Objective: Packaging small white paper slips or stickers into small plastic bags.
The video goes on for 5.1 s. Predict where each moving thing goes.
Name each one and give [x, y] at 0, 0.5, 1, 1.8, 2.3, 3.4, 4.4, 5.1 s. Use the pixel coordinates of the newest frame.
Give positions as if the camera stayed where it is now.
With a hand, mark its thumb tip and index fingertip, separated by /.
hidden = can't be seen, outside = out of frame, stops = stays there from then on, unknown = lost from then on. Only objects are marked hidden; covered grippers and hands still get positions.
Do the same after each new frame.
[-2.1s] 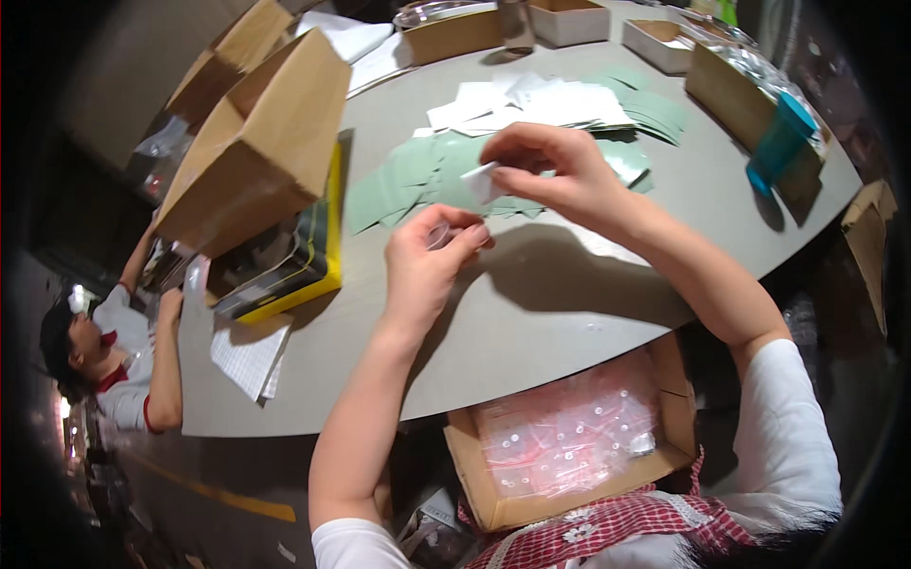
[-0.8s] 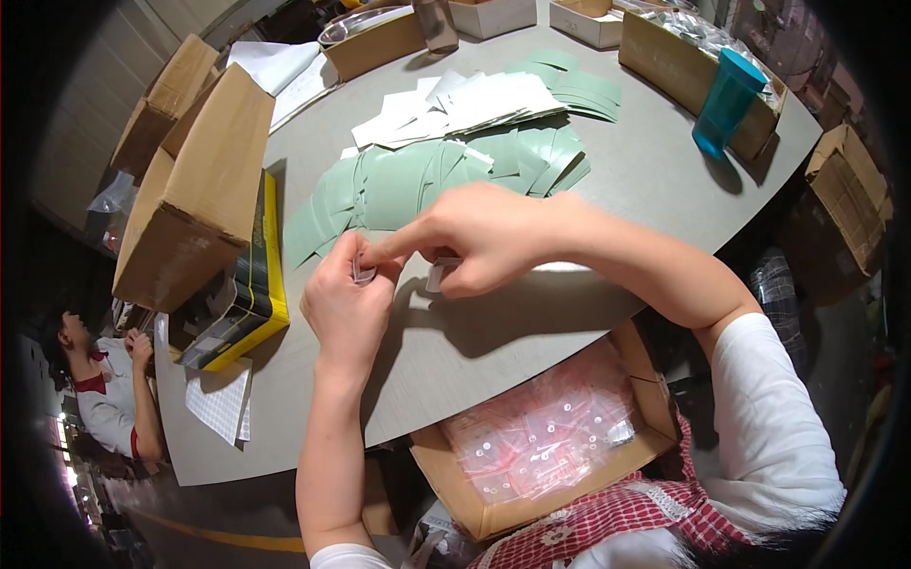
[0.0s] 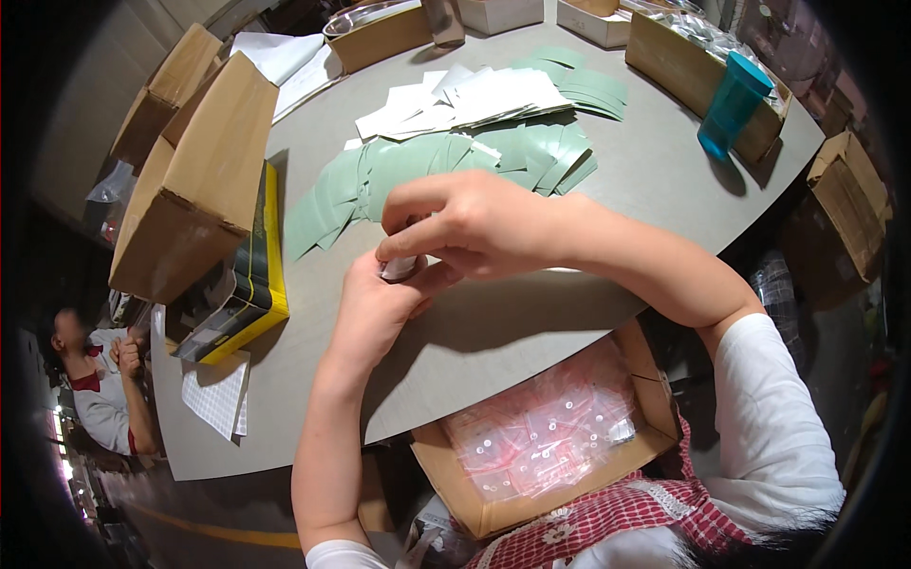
folded white paper slip: [400, 266] [400, 268] [395, 275] [392, 295] [402, 309] [434, 244] [395, 150] hidden
small clear plastic bag: [389, 275] [398, 281] [395, 280] [392, 295] [401, 306] [432, 241] [397, 147] hidden
left hand: [451, 274]/[433, 268] [452, 280]/[441, 272] [439, 269]/[429, 261] [450, 297]/[435, 250] [408, 260]/[409, 216] [405, 224]/[406, 227] [381, 236]/[388, 248] [530, 428]/[552, 393]
right hand: [437, 261]/[391, 261] [419, 264]/[406, 248] [431, 269]/[405, 267] [448, 297]/[418, 297] [404, 234]/[406, 222] [425, 215]/[432, 215] [432, 130]/[444, 147] [493, 116]/[476, 112]

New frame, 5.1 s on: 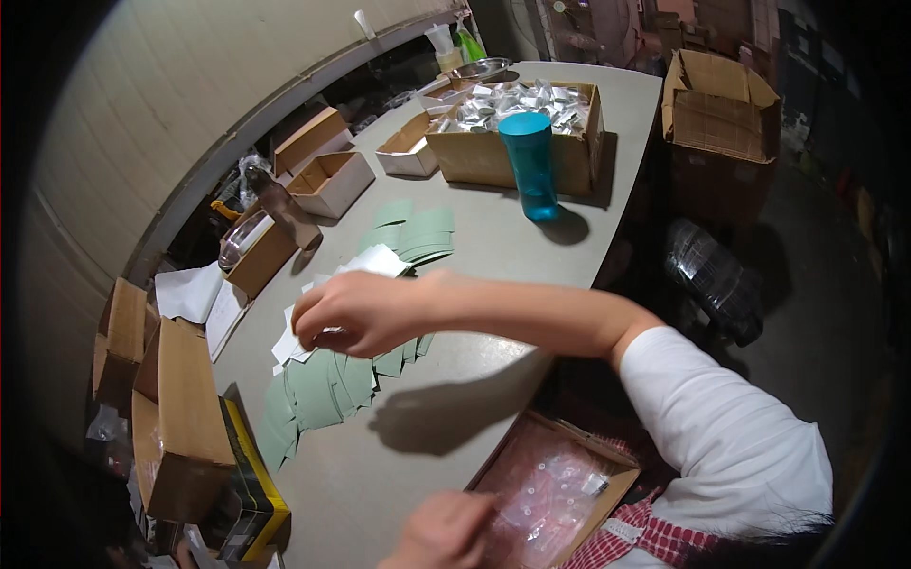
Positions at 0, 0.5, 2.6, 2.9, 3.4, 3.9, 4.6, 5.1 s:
small clear plastic bag: hidden hidden [337, 472] [329, 421] [341, 469] [334, 450] [325, 423] hidden
left hand: [487, 529]/[486, 500] [510, 549]/[498, 511] [343, 484]/[328, 480] [330, 434]/[320, 423] [321, 434]/[327, 445] [326, 440]/[321, 442] [351, 440]/[320, 421] [349, 440]/[339, 444]
right hand: [331, 343]/[319, 347] [482, 132]/[474, 121] [337, 466]/[339, 462] [342, 420]/[326, 407] [355, 460]/[327, 445] [337, 434]/[310, 426] [354, 426]/[341, 421] [391, 451]/[355, 465]

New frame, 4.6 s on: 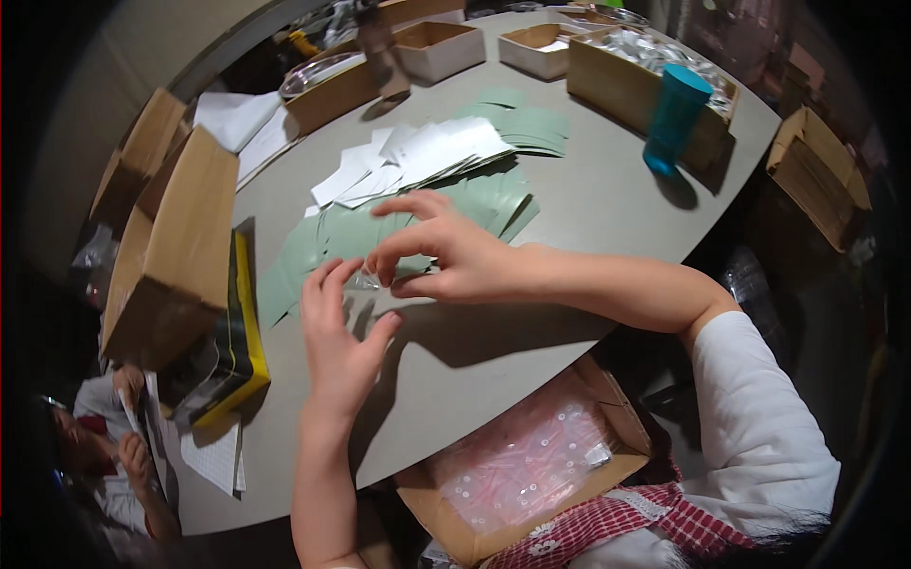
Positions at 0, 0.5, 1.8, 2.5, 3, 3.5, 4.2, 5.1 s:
small clear plastic bag: [366, 280] hidden [347, 297] [275, 296] [266, 305] [242, 300] [278, 299] [281, 301]
green-backed white paper slip: hidden hidden [325, 176] [340, 269] [315, 257] [316, 245] [344, 270] [341, 282]
left hand: [389, 311]/[360, 277] [382, 311]/[371, 312] [378, 281]/[359, 304] [312, 274]/[310, 270] [302, 275]/[300, 265] [251, 264]/[279, 256] [307, 265]/[318, 281] [315, 269]/[321, 282]
right hand: [402, 295]/[389, 284] [434, 338]/[385, 342] [342, 178]/[351, 170] [351, 229]/[351, 249] [339, 249]/[340, 259] [358, 217]/[316, 231] [334, 266]/[354, 285] [357, 299]/[359, 314]

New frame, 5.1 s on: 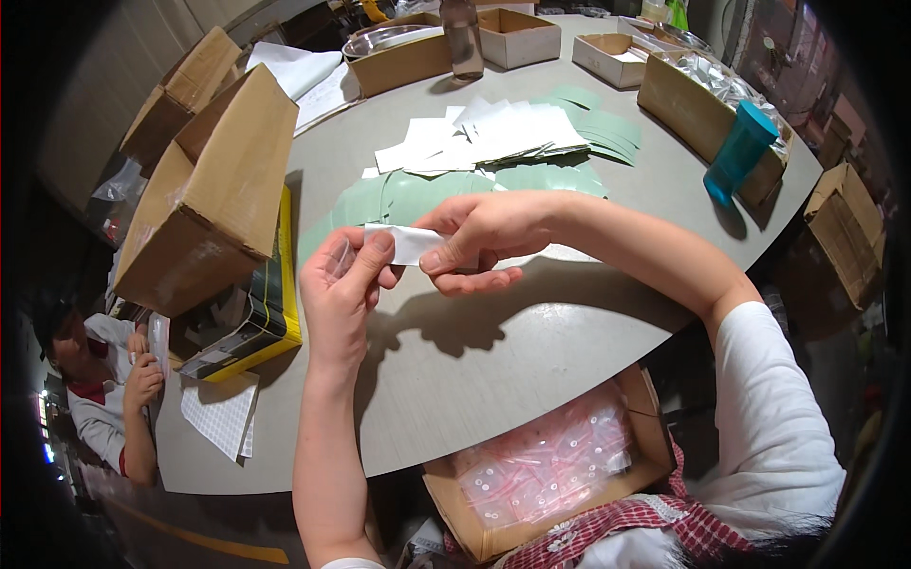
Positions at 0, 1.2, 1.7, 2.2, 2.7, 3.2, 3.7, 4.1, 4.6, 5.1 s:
small clear plastic bag: [340, 257] [350, 265] [321, 259] [354, 244] [342, 249] [353, 247] [357, 246] [358, 245] [362, 245] [367, 246]
green-backed white paper slip: [413, 248] [434, 270] [396, 263] [392, 223] [384, 243] [405, 242] [408, 246] [410, 249] stops
left hand: [388, 229]/[388, 245] [391, 243]/[389, 257] [360, 234]/[361, 248] [391, 217]/[399, 230] [383, 227]/[376, 238] [396, 233]/[401, 232] [400, 232]/[406, 237] [400, 230]/[406, 240] [403, 231]/[412, 241] [407, 234]/[416, 245]
right hand: [430, 269]/[426, 285] [403, 261]/[432, 301] [420, 274]/[457, 302] [415, 230]/[441, 268] [442, 273]/[404, 241] [461, 244]/[404, 252] [461, 270]/[403, 263] [458, 276]/[405, 266] [462, 275]/[406, 269] [465, 283]/[409, 274]

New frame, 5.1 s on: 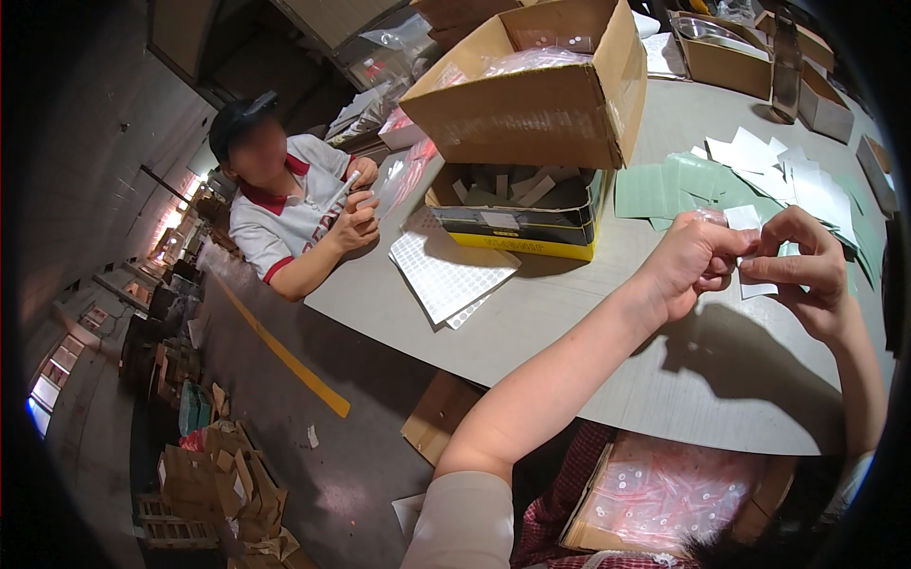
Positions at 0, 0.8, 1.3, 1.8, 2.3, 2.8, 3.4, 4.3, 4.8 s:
left hand: [748, 232]/[749, 245] [748, 233]/[747, 247] [749, 235]/[741, 251] [748, 238]/[742, 251] [749, 242]/[741, 253] [750, 254]/[742, 255] stops
right hand: [770, 304]/[748, 267] [765, 300]/[747, 273] [762, 303]/[746, 274] [763, 306]/[746, 276] [762, 307]/[747, 277] [762, 309]/[746, 281] [763, 311]/[747, 282] [767, 312]/[748, 287] [757, 318]/[748, 290]

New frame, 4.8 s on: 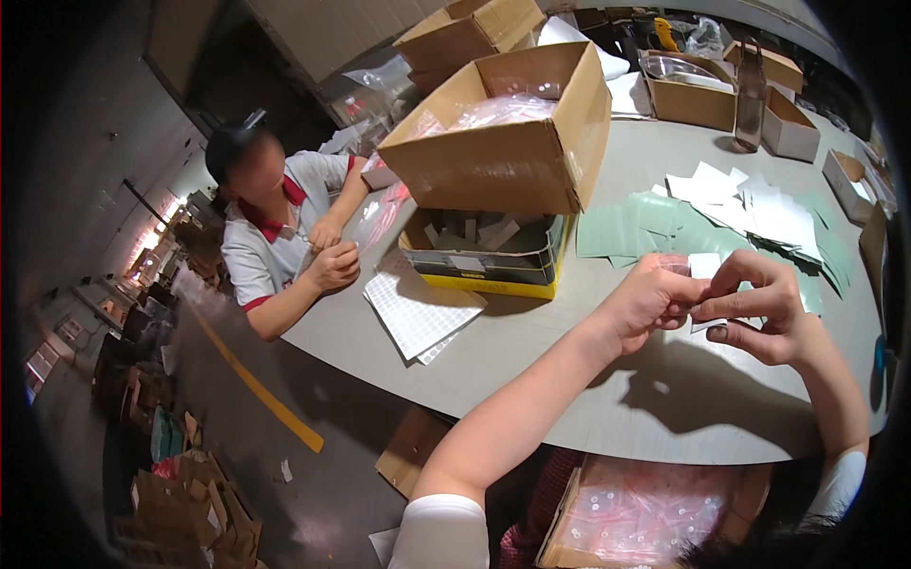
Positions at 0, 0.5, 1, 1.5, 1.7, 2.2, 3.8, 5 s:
small clear plastic bag: [673, 263] [676, 259] [627, 230] [634, 247] [631, 247] [629, 247] [667, 273] [680, 309]
green-backed white paper slip: [707, 292] [716, 290] [673, 260] [680, 267] [673, 259] [674, 253] [704, 290] [714, 296]
left hand: [707, 283]/[703, 290] [711, 280]/[703, 289] [673, 242]/[674, 242] [677, 249]/[669, 252] [672, 244]/[659, 253] [675, 240]/[666, 248] [707, 286]/[697, 293] [717, 301]/[708, 321]
right hand: [711, 340]/[700, 315] [724, 336]/[703, 313] [734, 304]/[717, 294] [718, 288]/[701, 261] [763, 176]/[766, 104] [762, 47]/[749, 15] [724, 339]/[712, 320] [726, 293]/[717, 314]

